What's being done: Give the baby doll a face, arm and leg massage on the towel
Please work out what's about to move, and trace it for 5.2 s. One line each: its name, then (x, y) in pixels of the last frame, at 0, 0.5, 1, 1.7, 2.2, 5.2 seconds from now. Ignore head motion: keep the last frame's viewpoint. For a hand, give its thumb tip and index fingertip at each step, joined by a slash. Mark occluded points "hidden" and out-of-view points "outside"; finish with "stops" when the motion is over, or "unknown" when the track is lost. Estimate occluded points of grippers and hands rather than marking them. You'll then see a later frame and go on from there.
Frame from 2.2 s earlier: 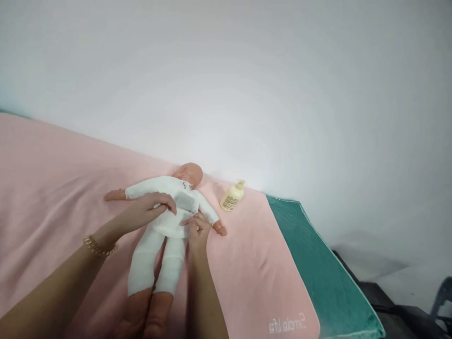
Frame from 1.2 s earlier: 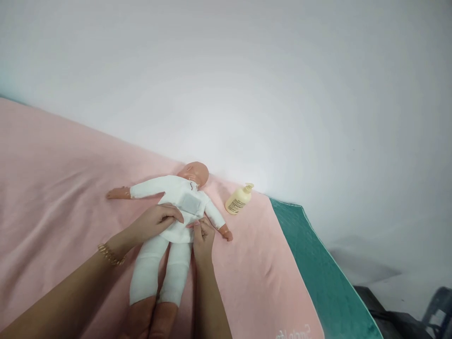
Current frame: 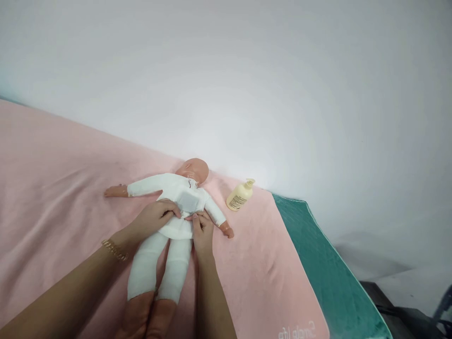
left hand: (173, 212)/(179, 217) (171, 209)/(181, 213) (173, 198)/(183, 201) (180, 193)/(184, 197) (180, 190)/(185, 194) unknown
right hand: (194, 214)/(185, 218) (200, 213)/(191, 213) (207, 202)/(197, 204) (193, 191)/(188, 200) (192, 190)/(186, 194) (188, 215)/(184, 224)

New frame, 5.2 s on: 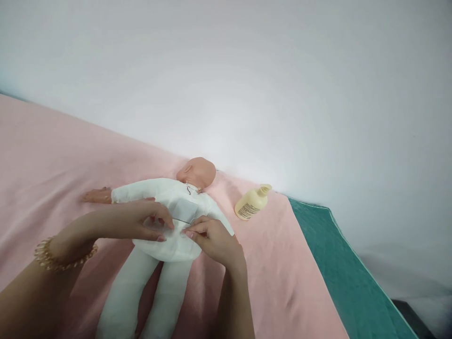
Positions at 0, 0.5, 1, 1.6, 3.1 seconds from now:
right hand: (186, 231)/(179, 244) (193, 224)/(183, 234) (190, 225)/(184, 238) (186, 208)/(185, 203) (199, 202)/(195, 191)

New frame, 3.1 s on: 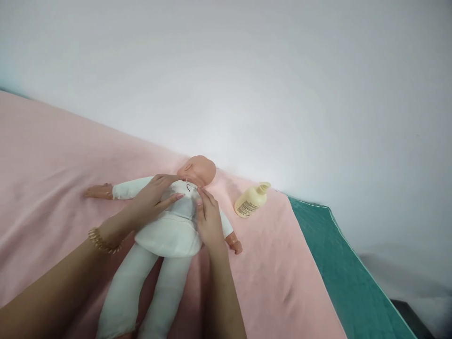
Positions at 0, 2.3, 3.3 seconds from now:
right hand: (199, 199)/(195, 188) (192, 217)/(182, 223) (192, 203)/(187, 201)

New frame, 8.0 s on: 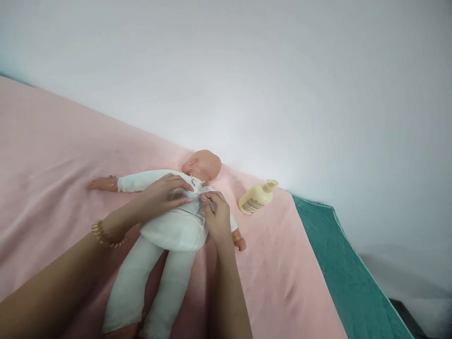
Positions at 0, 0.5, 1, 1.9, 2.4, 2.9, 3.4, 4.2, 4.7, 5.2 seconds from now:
right hand: (204, 196)/(198, 197) (198, 197)/(192, 196) (194, 196)/(192, 192) (198, 201)/(193, 199) (183, 232)/(201, 246) unknown

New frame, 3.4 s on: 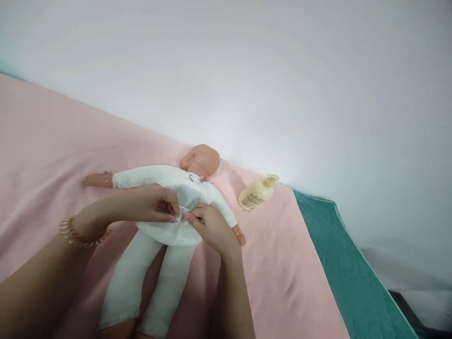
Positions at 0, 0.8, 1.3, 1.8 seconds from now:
left hand: (176, 216)/(175, 219) (180, 201)/(175, 206) (187, 186)/(186, 186) (187, 185)/(188, 186)
right hand: (189, 213)/(184, 229) (195, 203)/(188, 214) (195, 191)/(193, 187) (194, 191)/(193, 184)

